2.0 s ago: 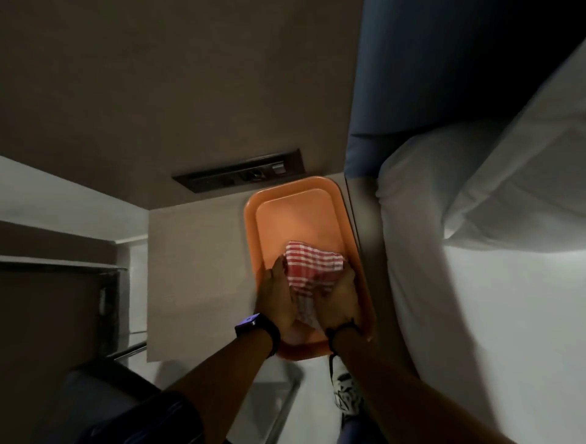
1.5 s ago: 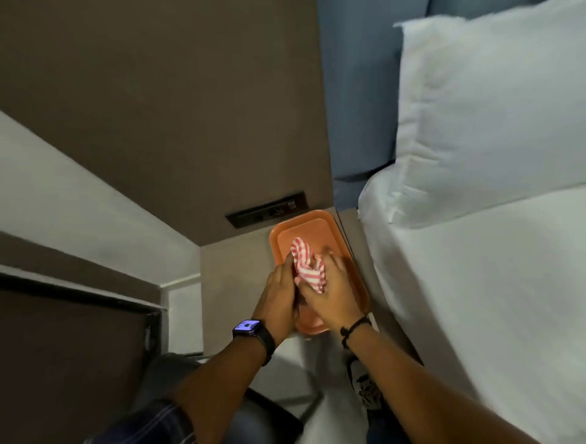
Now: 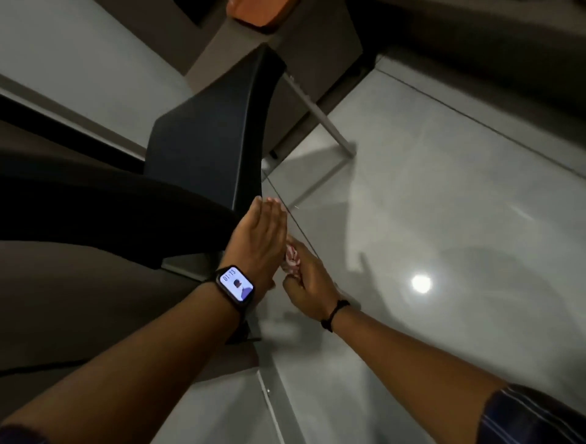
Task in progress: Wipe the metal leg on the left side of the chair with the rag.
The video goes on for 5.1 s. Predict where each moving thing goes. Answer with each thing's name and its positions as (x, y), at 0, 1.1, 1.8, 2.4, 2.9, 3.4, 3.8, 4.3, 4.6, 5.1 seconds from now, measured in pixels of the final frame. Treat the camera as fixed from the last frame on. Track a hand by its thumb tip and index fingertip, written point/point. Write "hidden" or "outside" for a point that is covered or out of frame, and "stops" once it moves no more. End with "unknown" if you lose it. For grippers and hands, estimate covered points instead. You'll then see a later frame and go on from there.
red and white checked rag: (292, 259) (304, 268) (302, 265) (296, 262) (297, 264) (332, 280) (281, 270) (298, 270) (300, 264) (325, 287)
left hand: (279, 279)/(283, 204) (288, 248)/(275, 210) (293, 250)/(281, 206) (290, 245)/(273, 210) (288, 243)/(272, 205) (290, 236)/(271, 201) (293, 238)/(275, 201) stops
right hand: (285, 268)/(283, 233) (310, 263)/(297, 258) (300, 263)/(297, 248) (293, 256)/(288, 248) (298, 246)/(286, 249) (340, 271)/(322, 270) (284, 225)/(281, 248) (307, 250)/(296, 263) (303, 250)/(290, 255) (338, 263)/(326, 280)

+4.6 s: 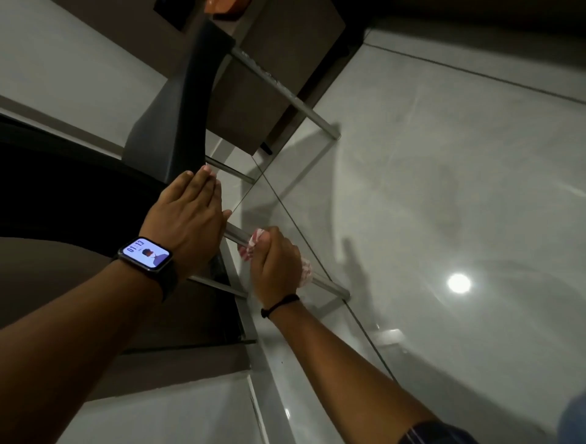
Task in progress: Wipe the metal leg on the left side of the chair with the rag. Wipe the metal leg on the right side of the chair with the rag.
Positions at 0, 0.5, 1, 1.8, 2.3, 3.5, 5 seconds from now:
red and white checked rag: (263, 249) (305, 278) (316, 285) (299, 266) (267, 241) (292, 208) (285, 86)
left hand: (231, 211)/(220, 174) (234, 211)/(223, 176) (231, 213)/(217, 184) (234, 218)/(228, 189) (232, 224)/(233, 189) (242, 195)/(234, 160) (220, 20)/(213, 4)
right hand: (263, 232)/(255, 241) (319, 251)/(308, 271) (330, 268)/(324, 280) (311, 257)/(302, 258) (270, 235)/(265, 236) (272, 220)/(296, 207) (282, 82)/(278, 83)

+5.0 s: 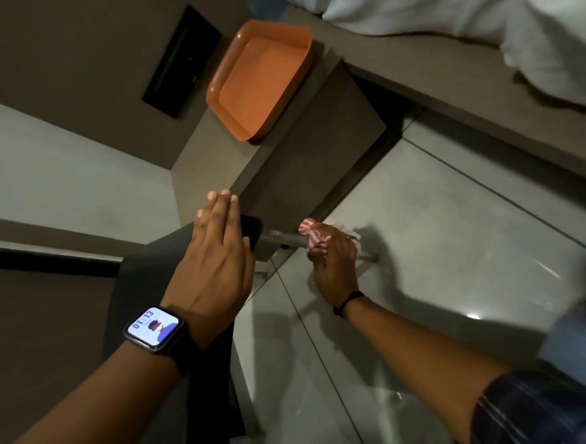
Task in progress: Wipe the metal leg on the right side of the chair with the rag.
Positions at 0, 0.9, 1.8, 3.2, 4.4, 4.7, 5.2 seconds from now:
red and white checked rag: (320, 237) (305, 233) (348, 243) (349, 244) (322, 238) (328, 234) (314, 241)
right hand: (318, 239)/(309, 227) (297, 229)/(291, 230) (326, 236)/(315, 232) (331, 235)/(321, 237) (320, 229)/(310, 237) (310, 241)/(311, 226) (312, 243)/(306, 245)

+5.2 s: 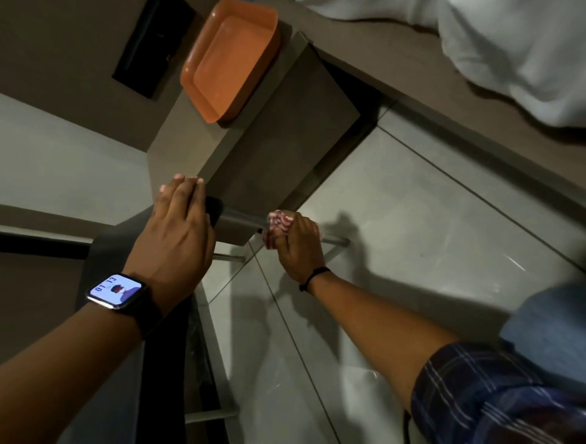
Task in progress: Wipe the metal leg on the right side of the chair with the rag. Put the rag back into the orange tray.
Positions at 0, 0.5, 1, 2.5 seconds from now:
red and white checked rag: (280, 224) (326, 233) (240, 199) (217, 60)
left hand: (208, 221)/(198, 183) (208, 222)/(198, 180) (209, 218)/(199, 184) (190, 58)/(202, 71)
right hand: (277, 226)/(273, 228) (326, 244)/(327, 233) (237, 199)/(230, 188) (226, 36)/(232, 29)

